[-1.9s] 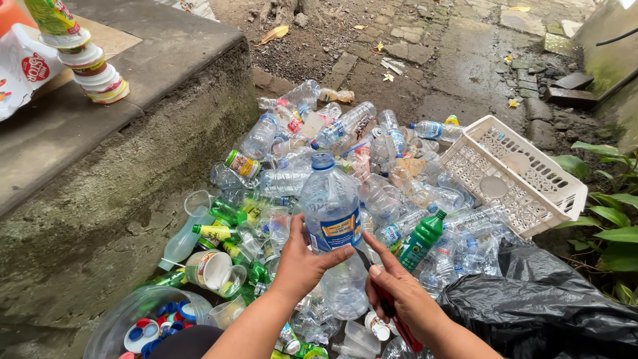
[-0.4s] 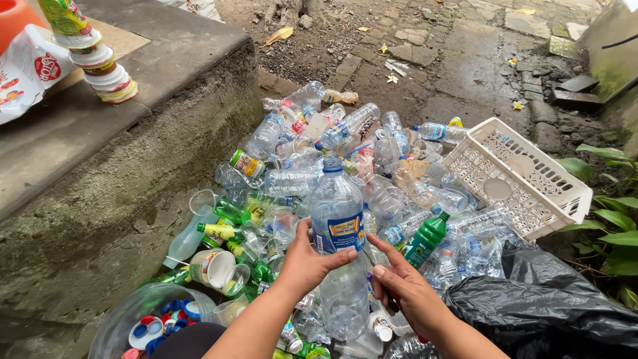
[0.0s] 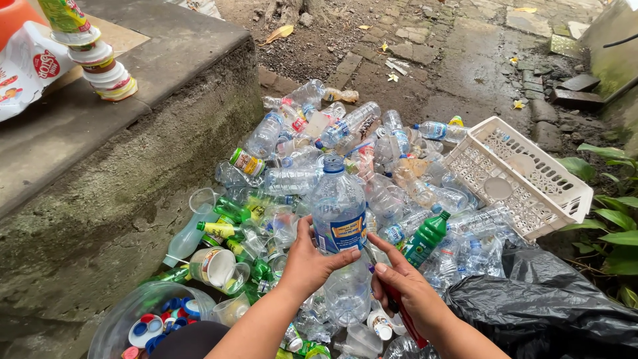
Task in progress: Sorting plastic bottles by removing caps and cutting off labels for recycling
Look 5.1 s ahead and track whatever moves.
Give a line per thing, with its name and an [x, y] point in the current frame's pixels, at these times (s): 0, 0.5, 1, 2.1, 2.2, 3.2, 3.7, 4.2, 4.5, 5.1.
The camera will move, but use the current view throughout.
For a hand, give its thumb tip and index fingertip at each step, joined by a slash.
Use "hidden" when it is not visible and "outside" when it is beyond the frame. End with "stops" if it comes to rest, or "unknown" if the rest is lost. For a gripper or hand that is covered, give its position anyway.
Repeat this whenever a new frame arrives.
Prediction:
large clear plastic bottle: [341, 244] [340, 235] [341, 251] [350, 261] [353, 261] [371, 263] [373, 303] [348, 304] [344, 300] [333, 305]
blue plastic bottle label: [341, 232] [341, 234] [337, 228] [346, 240] [348, 243] [351, 270] [339, 245] hidden hidden hidden
red utility knife: [398, 302] [398, 305] [391, 285] [409, 282] [411, 281] [429, 262] [444, 261] [419, 269] [403, 273] [396, 280]
left hand: [355, 256]/[320, 219] [356, 255]/[317, 216] [352, 254]/[323, 224] [356, 264]/[336, 229] [357, 269]/[342, 230] [370, 297]/[349, 249] [331, 243]/[327, 240] [348, 247]/[339, 234] [364, 275]/[362, 248] [358, 271]/[351, 250]
right hand: [379, 263]/[367, 235] [376, 266]/[367, 236] [384, 261]/[374, 233] [400, 246]/[385, 230] [402, 243]/[386, 228] [398, 243]/[409, 237] [425, 248]/[423, 229] [391, 258]/[394, 243] [370, 263]/[376, 250] [384, 255]/[368, 242]

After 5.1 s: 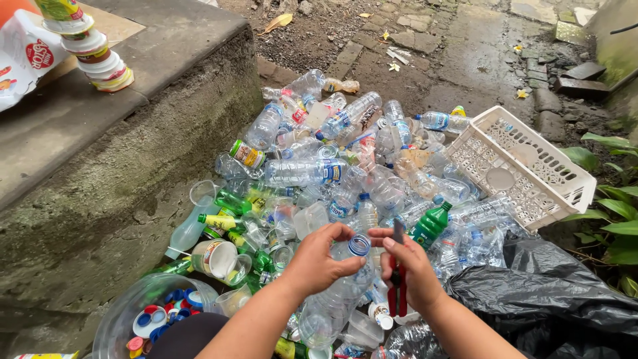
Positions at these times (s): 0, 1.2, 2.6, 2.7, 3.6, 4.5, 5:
large clear plastic bottle: [334, 296] [348, 285] outside outside hidden hidden hidden
blue plastic bottle label: hidden hidden [331, 237] [319, 243] [262, 272] [554, 358] outside
red utility knife: [398, 271] [399, 264] [351, 258] [340, 263] [281, 296] outside outside
left hand: [359, 263]/[352, 242] [335, 230]/[333, 219] outside outside outside [388, 331]/[385, 305] [361, 314]/[357, 293]
right hand: [385, 247]/[369, 234] [372, 257]/[374, 253] [325, 253]/[326, 241] [312, 264]/[311, 250] [250, 308]/[247, 284] outside outside

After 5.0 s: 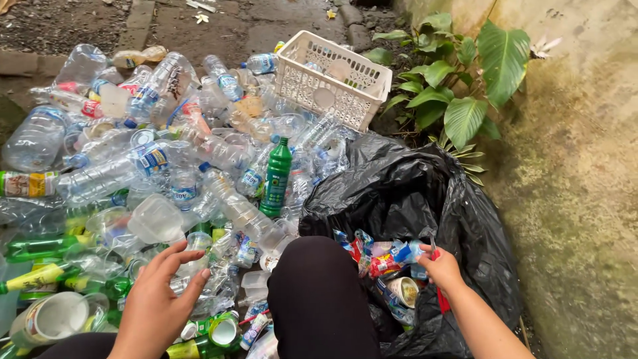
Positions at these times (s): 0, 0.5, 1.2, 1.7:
red utility knife: [439, 276] [444, 328] [626, 306] [587, 321]
black trash bag with labels: [414, 239] [415, 240] [463, 212] [438, 247]
right hand: [419, 260]/[419, 251] [430, 326]/[437, 332] [630, 268]/outside [559, 285]/[581, 279]

